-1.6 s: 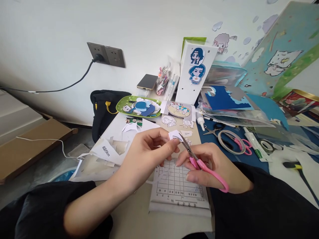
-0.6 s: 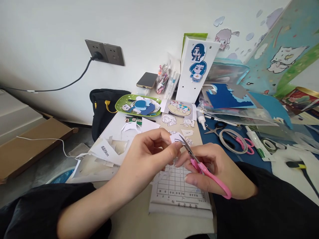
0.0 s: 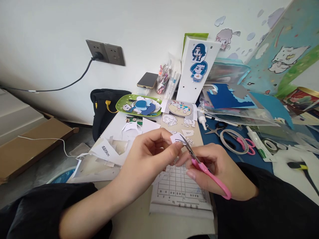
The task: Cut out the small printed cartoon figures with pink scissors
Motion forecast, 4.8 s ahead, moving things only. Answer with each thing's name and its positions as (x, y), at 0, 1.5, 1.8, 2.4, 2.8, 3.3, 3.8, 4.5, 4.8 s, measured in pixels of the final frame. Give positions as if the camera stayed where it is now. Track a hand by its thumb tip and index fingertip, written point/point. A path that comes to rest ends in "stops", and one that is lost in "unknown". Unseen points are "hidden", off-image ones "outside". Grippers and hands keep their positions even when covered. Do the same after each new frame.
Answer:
left hand: (183, 145)/(178, 153) (184, 147)/(177, 154) (184, 148)/(178, 156) (185, 148)/(176, 159) (183, 148)/(174, 159) (182, 150)/(175, 159) (182, 153)/(175, 161) (181, 153)/(173, 161) (180, 153)/(171, 162)
right hand: (188, 178)/(179, 172) (194, 178)/(180, 176) (195, 179)/(180, 176) (198, 183)/(181, 178) (199, 184)/(182, 179) (198, 183)/(181, 181) (197, 184)/(182, 181) (195, 183)/(181, 183) (199, 184)/(181, 182)

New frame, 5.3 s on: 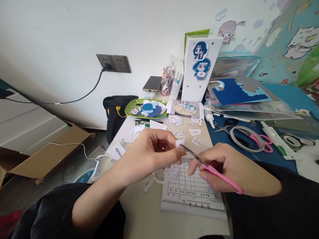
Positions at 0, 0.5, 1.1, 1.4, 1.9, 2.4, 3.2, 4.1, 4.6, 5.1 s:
pink-handled scissors: (207, 167) (207, 168) (207, 169) (207, 170) (207, 170) (214, 158) (207, 147) (208, 148) (209, 146) (211, 145)
small printed paper figure: (181, 144) (179, 145) (178, 147) (178, 148) (178, 149) (180, 145) (191, 152) (191, 148) stops
left hand: (185, 152)/(178, 161) (184, 153)/(177, 162) (184, 156)/(175, 164) (183, 156)/(176, 164) (184, 157)/(177, 165) (185, 151)/(178, 160) (193, 149)/(186, 157) (195, 151)/(190, 160) (195, 151)/(190, 157) (190, 152)/(192, 152)
right hand: (202, 180)/(190, 182) (207, 183)/(195, 184) (205, 182)/(195, 186) (206, 184)/(197, 187) (205, 184)/(196, 188) (202, 172)/(197, 169) (193, 158)/(199, 157) (193, 159)/(200, 158) (192, 157)/(200, 158) (193, 153)/(201, 156)

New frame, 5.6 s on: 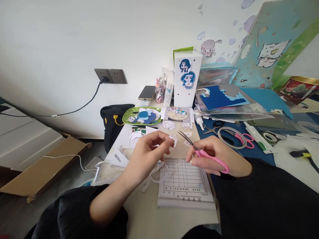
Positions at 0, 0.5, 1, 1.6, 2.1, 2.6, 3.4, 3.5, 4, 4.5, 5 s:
pink-handled scissors: (200, 152) (201, 162) (199, 162) (199, 161) (186, 149) (181, 154) (191, 144) (191, 145) (192, 144) (194, 140) (203, 142)
left hand: (174, 140)/(172, 145) (176, 142)/(173, 147) (176, 142)/(172, 148) (175, 141)/(172, 147) (175, 140)/(174, 147) (170, 138)/(168, 144) (179, 145)/(176, 150) (179, 146)/(177, 150) (178, 143)/(176, 147) (173, 138)/(173, 142) (178, 143)/(176, 149)
right hand: (190, 166)/(190, 167) (196, 174)/(190, 176) (196, 173)/(190, 177) (195, 172)/(192, 176) (174, 156)/(181, 151) (170, 161)/(175, 160) (179, 149)/(181, 151) (179, 151)/(182, 152) (180, 155)/(180, 147) (188, 155)/(185, 149) (191, 151)/(185, 147)

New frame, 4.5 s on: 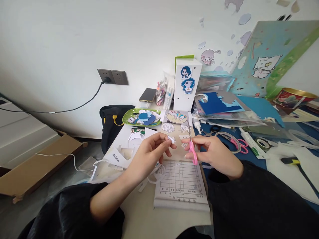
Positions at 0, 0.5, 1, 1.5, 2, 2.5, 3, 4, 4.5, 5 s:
pink-handled scissors: (191, 143) (200, 145) (194, 145) (194, 161) (194, 164) (195, 166) (196, 168) stops
small printed paper figure: (171, 139) (174, 143) (173, 143) (174, 142) (175, 144) (174, 145) (174, 147) (174, 148) stops
left hand: (172, 140)/(172, 144) (177, 145)/(174, 151) (175, 144)/(174, 149) (176, 143)/(174, 149) (177, 147)/(175, 155) (177, 150)/(174, 156) (177, 151)/(173, 159) (176, 152)/(174, 158) (176, 152)/(173, 157) (175, 153)/(174, 160)
right hand: (185, 157)/(183, 151) (189, 153)/(183, 149) (200, 156)/(180, 143) (187, 180)/(184, 169) (186, 178)/(178, 172) (190, 179)/(178, 175) (193, 178)/(178, 177) (193, 178)/(180, 179) (193, 180)/(178, 178) (188, 183)/(178, 178)

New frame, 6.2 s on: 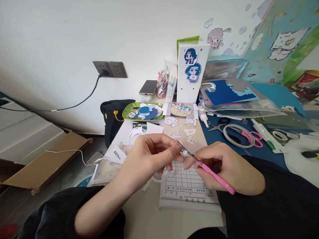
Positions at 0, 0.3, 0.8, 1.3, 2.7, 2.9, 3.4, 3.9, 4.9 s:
left hand: (182, 148)/(179, 154) (182, 150)/(180, 156) (183, 152)/(181, 160) (183, 151)/(181, 161) (184, 151)/(180, 161) (183, 150)/(179, 161) (184, 151)/(179, 159) (186, 153)/(183, 165) (184, 151)/(181, 159)
right hand: (201, 179)/(185, 176) (197, 179)/(185, 174) (197, 185)/(185, 179) (200, 182)/(188, 182) (199, 181)/(185, 180) (198, 182)/(185, 179) (196, 181)/(184, 179) (194, 184)/(184, 177) (195, 180)/(184, 176)

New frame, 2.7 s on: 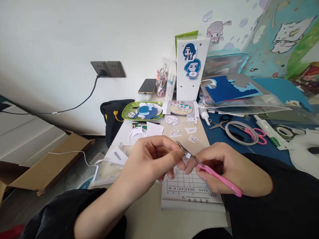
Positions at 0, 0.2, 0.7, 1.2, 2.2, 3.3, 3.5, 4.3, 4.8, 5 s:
pink-handled scissors: (205, 168) (204, 167) (202, 166) (204, 167) (201, 165) (202, 167) (202, 167) (206, 177) stops
small printed paper figure: (186, 154) (186, 154) (186, 153) (189, 155) (188, 154) (189, 156) (188, 156) (195, 168) stops
left hand: (185, 151)/(181, 161) (184, 150)/(180, 161) (185, 151)/(180, 159) (187, 153)/(184, 165) (185, 150)/(182, 159) (185, 156)/(184, 163) (185, 156)/(183, 163) (191, 169)/(195, 160) stops
right hand: (201, 181)/(187, 180) (201, 182)/(187, 180) (199, 182)/(186, 179) (196, 185)/(185, 178) (197, 180)/(186, 176) (196, 183)/(185, 176) (196, 182)/(185, 176) (206, 197)/(188, 197) (204, 196)/(187, 200) (204, 195)/(187, 199)

